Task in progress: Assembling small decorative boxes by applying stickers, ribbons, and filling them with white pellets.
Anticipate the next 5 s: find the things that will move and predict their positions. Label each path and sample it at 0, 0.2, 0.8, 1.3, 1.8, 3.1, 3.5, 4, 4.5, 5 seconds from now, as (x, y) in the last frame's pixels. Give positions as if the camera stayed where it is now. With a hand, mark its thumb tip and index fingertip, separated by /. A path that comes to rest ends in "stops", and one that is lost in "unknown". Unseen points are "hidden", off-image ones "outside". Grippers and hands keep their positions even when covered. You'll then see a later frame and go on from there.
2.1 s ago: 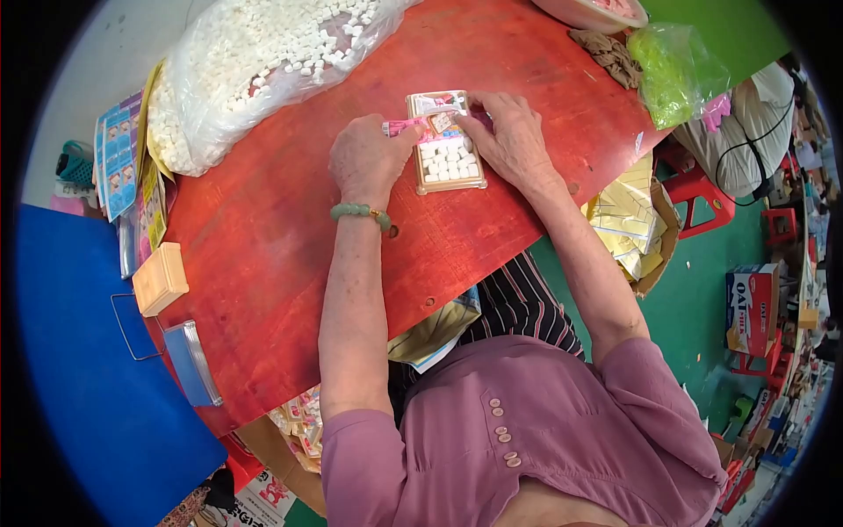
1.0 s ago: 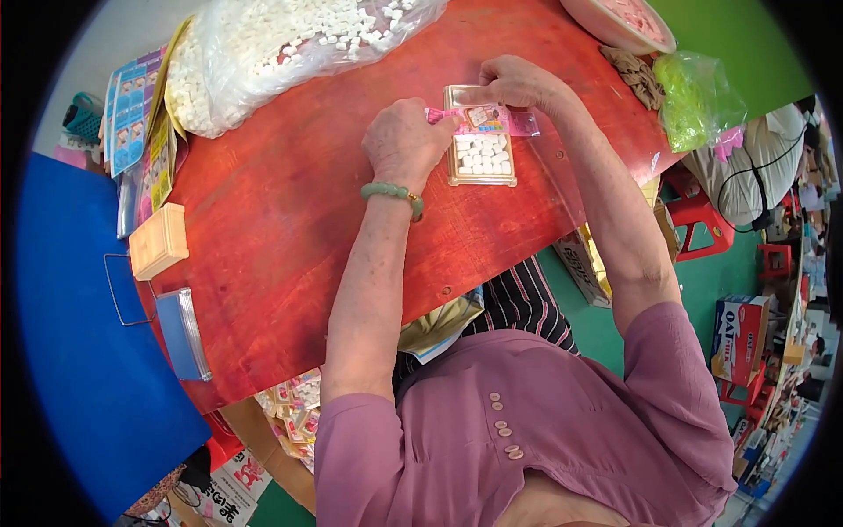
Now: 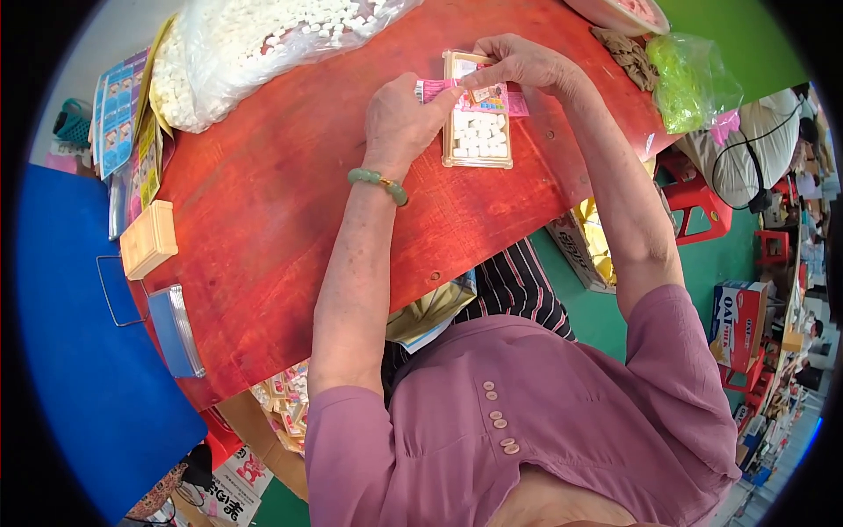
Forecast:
beige tray filled with white pellets: (477, 111) (476, 108) (470, 113) (459, 107) (476, 108) (524, 144) (522, 135) (523, 135) (529, 139) (525, 147)
pink sticker strip: (477, 97) (477, 94) (473, 98) (463, 86) (478, 94) (519, 137) (516, 130) (521, 130) (527, 140) (526, 146)
left hand: (454, 96)/(417, 107) (456, 92)/(436, 95) (458, 92)/(439, 93) (429, 85)/(413, 81) (446, 96)/(429, 94) (489, 132)/(474, 118) (487, 131)/(482, 110) (496, 131)/(481, 121) (502, 136)/(500, 115) (488, 133)/(475, 140)
right hand: (461, 86)/(474, 76) (465, 81)/(472, 72) (457, 85)/(462, 74) (469, 49)/(486, 17) (523, 82)/(535, 70) (550, 129)/(544, 110) (555, 132)/(541, 105) (581, 124)/(551, 113) (552, 130)/(533, 114) (551, 139)/(522, 117)

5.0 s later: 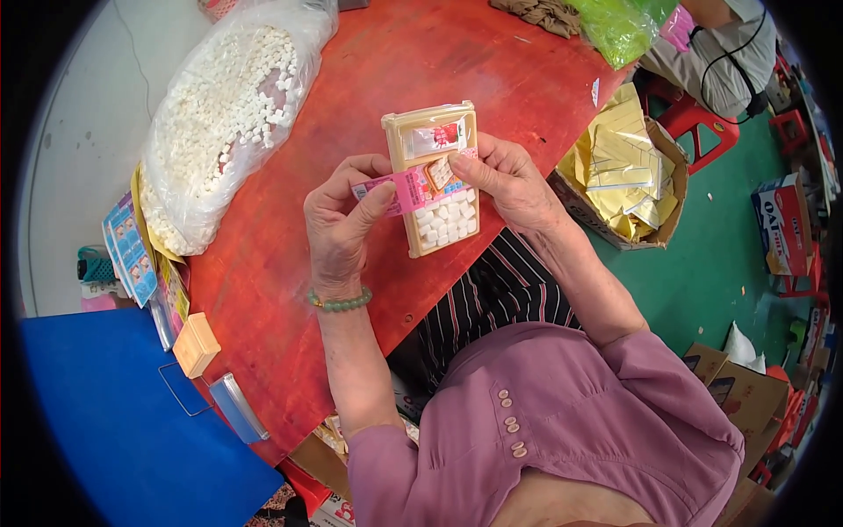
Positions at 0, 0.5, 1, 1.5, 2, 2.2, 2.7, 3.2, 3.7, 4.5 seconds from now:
beige tray filled with white pellets: (435, 179) (435, 181) (446, 178) (443, 184) (445, 187) (440, 195) (450, 207) (456, 214) (453, 224) (410, 294)
pink sticker strip: (435, 178) (435, 178) (445, 180) (442, 180) (443, 186) (443, 197) (456, 215) (462, 234) (457, 244) (421, 308)
left hand: (390, 187)/(384, 198) (398, 191)/(390, 194) (416, 197)/(407, 197) (394, 182)/(394, 181) (396, 190)/(399, 191) (404, 201)/(414, 187) (429, 224)/(442, 194) (448, 255)/(428, 139) (455, 263)/(461, 166) (406, 320)/(397, 308)
right hand: (456, 158)/(427, 147) (455, 163)/(430, 152) (457, 166)/(445, 154) (464, 166)/(438, 151) (470, 164)/(439, 150) (465, 176)/(433, 165) (470, 196)/(436, 176) (470, 214)/(437, 189) (459, 230)/(429, 192) (443, 325)/(407, 277)

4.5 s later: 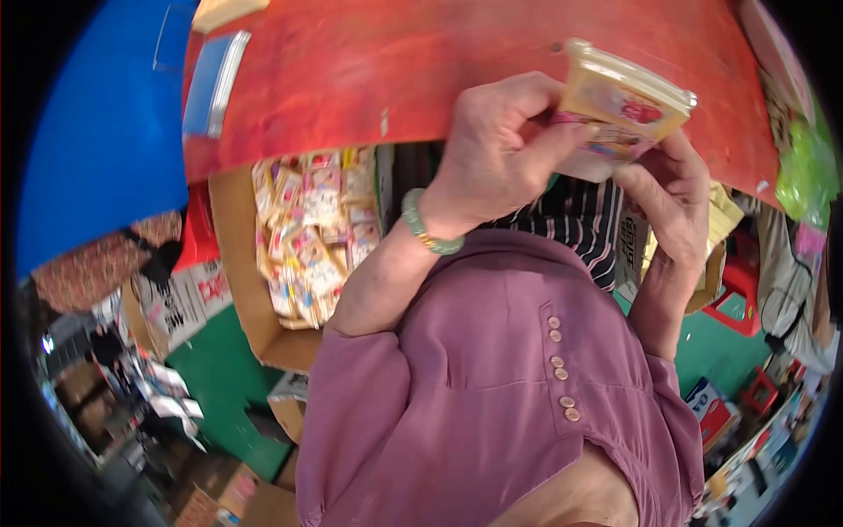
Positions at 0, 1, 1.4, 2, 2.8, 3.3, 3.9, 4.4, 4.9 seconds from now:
yellow sheet with purple and blue stickers: hidden hidden hidden hidden (610, 188) (621, 217) (565, 212) (586, 208) (585, 206)
left hand: (581, 129)/(584, 111) (448, 146)/(450, 134) (568, 63)/(576, 58) (554, 87)/(562, 86) (598, 230)/(600, 227) (554, 228)/(587, 227) (497, 224)/(525, 228) (501, 225)/(530, 224) (515, 217)/(541, 215)
right hand: (615, 172)/(619, 103) (615, 94)/(622, 75) (593, 117)/(615, 101) (592, 118)/(618, 111) (611, 257)/(624, 227) (645, 299)/(652, 288) (633, 251)/(610, 251) (650, 204)/(658, 188) (637, 240)/(657, 232)

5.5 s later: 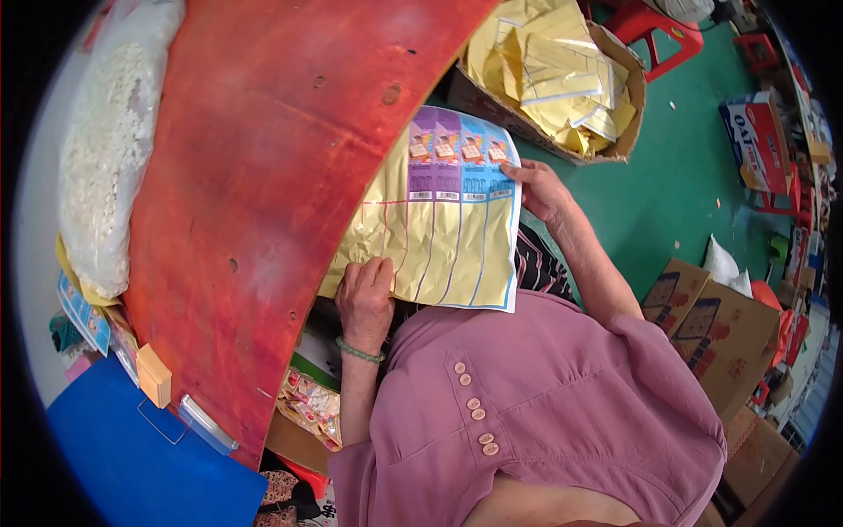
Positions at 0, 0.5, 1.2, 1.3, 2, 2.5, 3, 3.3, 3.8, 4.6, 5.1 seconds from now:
yellow sheet with purple and blue stickers: (425, 213) (503, 127) (549, 73) stops
stack of beige trays: (154, 374) (154, 374) (154, 374) (154, 374) (154, 374) (154, 374) (154, 374) (156, 371) (142, 300) (204, 269) (228, 243)
left hand: (377, 283)/(388, 260) (439, 246)/(424, 211) (315, 305)/(308, 283) (310, 306)/(304, 285) unknown
right hand: (503, 167)/(497, 163) (557, 93)/(552, 82) (480, 133)/(477, 127) (480, 130)/(477, 123) (490, 132)/(487, 111) (544, 102)/(549, 92) (500, 17)/(496, 11) (333, 105)/(327, 103) (237, 224)/(233, 219) (250, 286)/(223, 246) (272, 292)/(240, 242)

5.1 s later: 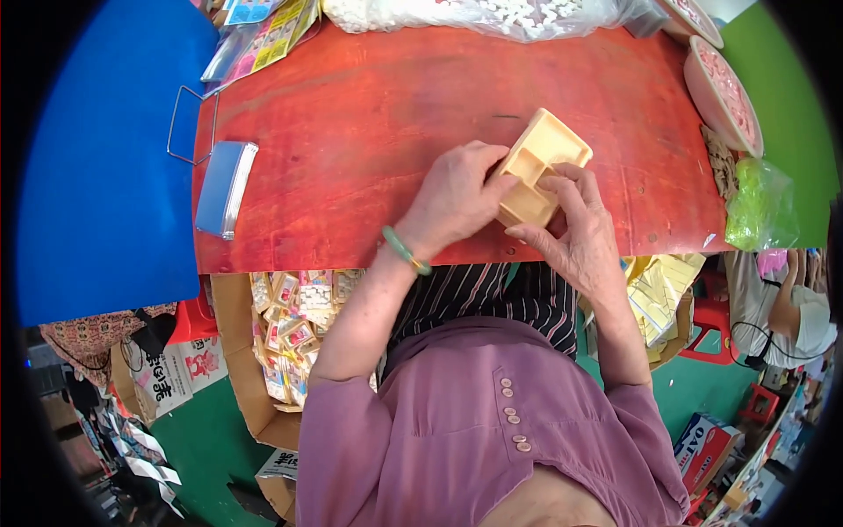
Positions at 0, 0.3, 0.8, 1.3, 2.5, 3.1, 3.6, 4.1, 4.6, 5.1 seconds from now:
stack of beige trays: (540, 169) (541, 173) (555, 161) (565, 159) (615, 156) (620, 144) (623, 133) (627, 134) (616, 138) (583, 128)
left hand: (516, 174)/(508, 154) (512, 133)/(497, 114) (537, 183)/(520, 107) (547, 159)/(532, 118) (596, 138)/(590, 130) (603, 97)/(621, 110) (607, 103)/(618, 108) (616, 114)/(634, 122) (619, 119)/(624, 115) (575, 105)/(582, 101)
right hand: (521, 224)/(552, 182) (562, 218)/(574, 196) (551, 196)/(568, 196) (551, 203)/(575, 196) (629, 167)/(636, 149) (702, 166)/(712, 157) (710, 168)/(718, 170) (623, 187)/(629, 180) (644, 174)/(649, 179) (653, 173)/(657, 165)

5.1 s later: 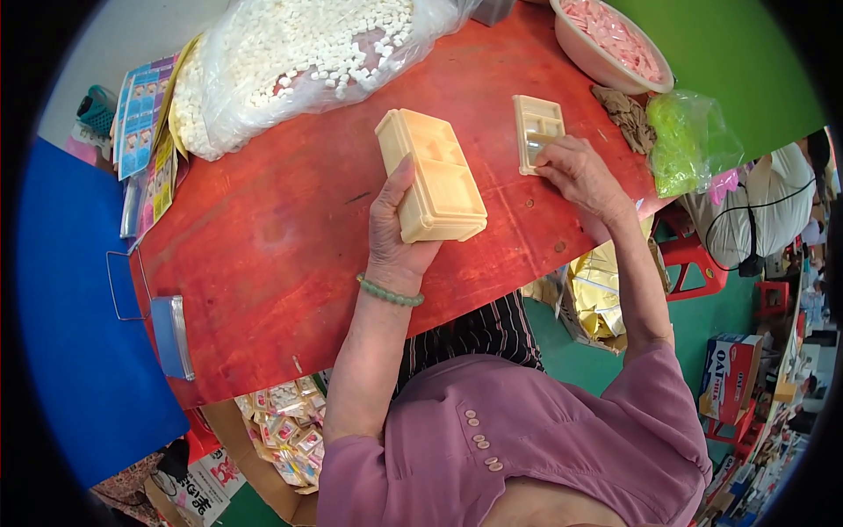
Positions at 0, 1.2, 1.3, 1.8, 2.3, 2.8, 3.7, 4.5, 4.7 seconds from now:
stack of beige trays: (433, 177) (404, 192) (404, 192) (400, 198) (373, 212) (365, 215) (260, 287) (226, 229) (222, 228)
beige compartment tray: (540, 134) (531, 151) (531, 151) (531, 151) (531, 151) (531, 151) (531, 151) (540, 137) (523, 140)
beige compartment tray: hidden (481, 143) (481, 143) (484, 149) (484, 149) (484, 149) (484, 149) (470, 150) (453, 156)
beige compartment tray: hidden hidden hidden hidden (422, 140) (409, 168) stops
left hand: (410, 163)/(429, 143) (374, 182)/(399, 159) (374, 182)/(400, 159) (372, 187)/(405, 162) (342, 208)/(367, 177) (340, 207)/(376, 176) (220, 302)/(251, 250) (214, 237)/(210, 229) (223, 238)/(186, 230)
right hand: (542, 173)/(544, 163) (492, 191)/(491, 181) (494, 190)/(494, 179) (434, 237)/(435, 233) (428, 180)/(428, 174) (398, 266)/(393, 250) (361, 236)/(359, 226) (490, 157)/(509, 126) (472, 167)/(489, 133)

